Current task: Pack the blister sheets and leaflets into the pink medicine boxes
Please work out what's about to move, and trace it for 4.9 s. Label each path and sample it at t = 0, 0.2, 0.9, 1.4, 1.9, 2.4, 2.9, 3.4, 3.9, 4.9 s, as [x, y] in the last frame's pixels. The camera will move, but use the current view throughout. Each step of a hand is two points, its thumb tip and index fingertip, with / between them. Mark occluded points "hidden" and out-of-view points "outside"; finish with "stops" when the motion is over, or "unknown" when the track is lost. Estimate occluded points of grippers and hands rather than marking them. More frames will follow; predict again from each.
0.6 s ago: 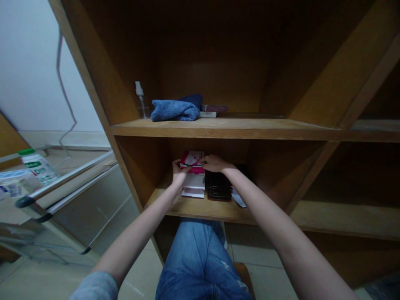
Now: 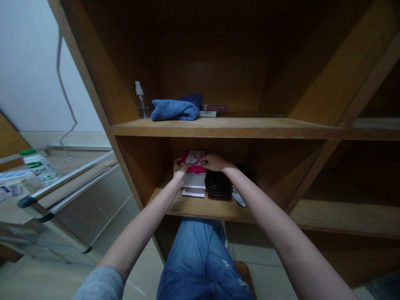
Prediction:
pink and white medicine box: [194, 161] [194, 161] [194, 160] [193, 161] [193, 161] [194, 161] [194, 161] [182, 162] [163, 178] [164, 191]
left hand: [190, 165]/[182, 158] [190, 164]/[182, 158] [191, 166]/[183, 159] [193, 164]/[184, 159] [193, 165]/[192, 154] [192, 163]/[193, 161] [189, 155]/[185, 152] [178, 159]/[174, 154] [158, 181]/[158, 179] [194, 194]/[193, 188]
right hand: [202, 165]/[198, 164] [202, 165]/[198, 164] [201, 166]/[198, 164] [201, 165]/[198, 164] [199, 167]/[197, 160] [199, 165]/[198, 161] [199, 162]/[201, 154] [189, 169]/[189, 158] [168, 198]/[166, 184] [217, 182]/[216, 177]

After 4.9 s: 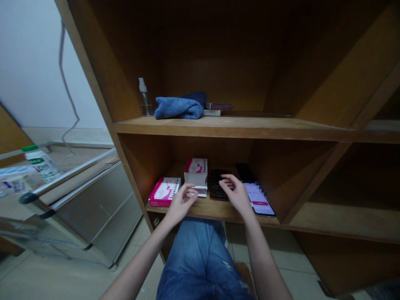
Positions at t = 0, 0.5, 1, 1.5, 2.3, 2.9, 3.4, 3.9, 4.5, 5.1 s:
stack of brown blister sheets: [218, 180] [218, 180] [222, 181] [222, 180] [223, 179] [224, 178] [223, 178] [219, 179] [201, 191] [203, 199]
left hand: [196, 194]/[195, 187] [219, 196]/[211, 186] [221, 199]/[211, 187] [221, 198]/[211, 188] [219, 197]/[212, 186] [220, 195]/[212, 181] [215, 192]/[210, 182] [203, 188]/[209, 185] [186, 196]/[195, 191] [187, 200]/[194, 192]
right hand: [220, 182]/[219, 177] [231, 181]/[232, 179] [232, 181]/[233, 178] [231, 181]/[233, 179] [232, 180]/[233, 179] [234, 180]/[233, 179] [232, 180]/[232, 179] [229, 183]/[231, 177] [211, 206]/[219, 189] [211, 211]/[210, 193]

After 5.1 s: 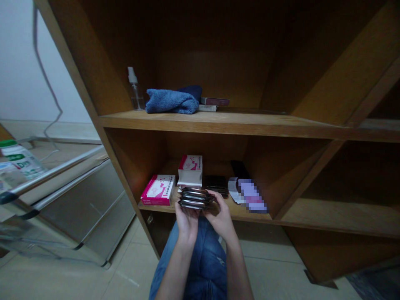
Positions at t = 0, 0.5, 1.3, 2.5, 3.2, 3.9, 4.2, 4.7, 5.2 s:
stack of brown blister sheets: [196, 198] [200, 192] [204, 191] [201, 211] [199, 196] [200, 191] [197, 191] [203, 193] [211, 196]
folded white leaflet: [233, 185] [233, 185] [233, 185] [233, 185] [233, 185] [233, 185] [233, 185] [240, 184] [218, 174]
left hand: [181, 198]/[188, 191] [185, 196]/[194, 192] [195, 203]/[201, 202] [187, 198]/[191, 196] [183, 200]/[192, 193] [193, 198]/[195, 193] [191, 197]/[189, 192] [196, 198]/[195, 194] [204, 200]/[203, 195]
right hand: [205, 209]/[205, 191] [206, 203]/[214, 185] [211, 199]/[216, 185] [206, 214]/[204, 194] [206, 206]/[211, 188] [212, 200]/[212, 188] [235, 184]/[236, 178] [241, 177]/[238, 176] [224, 171]/[222, 172]

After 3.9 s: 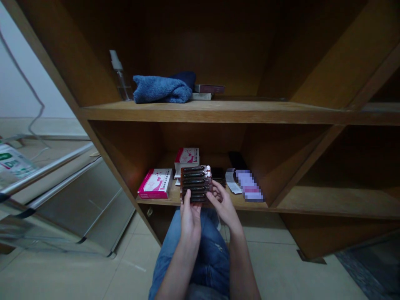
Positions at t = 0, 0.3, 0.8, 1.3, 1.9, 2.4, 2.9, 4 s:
stack of brown blister sheets: [196, 183] [194, 183] [199, 185] [208, 187] [205, 187] [203, 186] [196, 188] [180, 192]
folded white leaflet: [230, 177] [230, 177] [236, 174] [213, 166] [208, 165] [208, 162] [195, 170] [179, 181]
left hand: [190, 191]/[191, 186] [187, 190]/[186, 185] [193, 190]/[192, 186] [201, 192]/[200, 187] [195, 191]/[197, 185] [193, 191]/[195, 183] [188, 190]/[190, 183] [179, 190]/[177, 183]
right hand: [208, 192]/[208, 180] [232, 175]/[232, 169] [238, 167]/[235, 167] [220, 162]/[218, 163] [213, 165]/[211, 166] [213, 161]/[212, 163] [202, 173]/[198, 173] [185, 189]/[182, 192]

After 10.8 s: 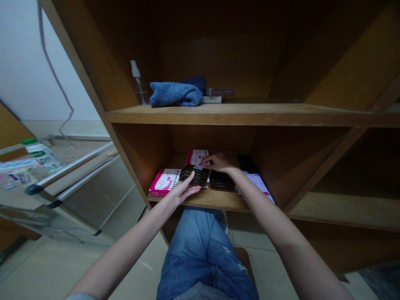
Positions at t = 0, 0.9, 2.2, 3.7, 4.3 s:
left hand: [195, 174]/[197, 178] [196, 180]/[194, 178] [195, 184]/[191, 167] [195, 165]/[195, 159] [195, 163]/[195, 160]

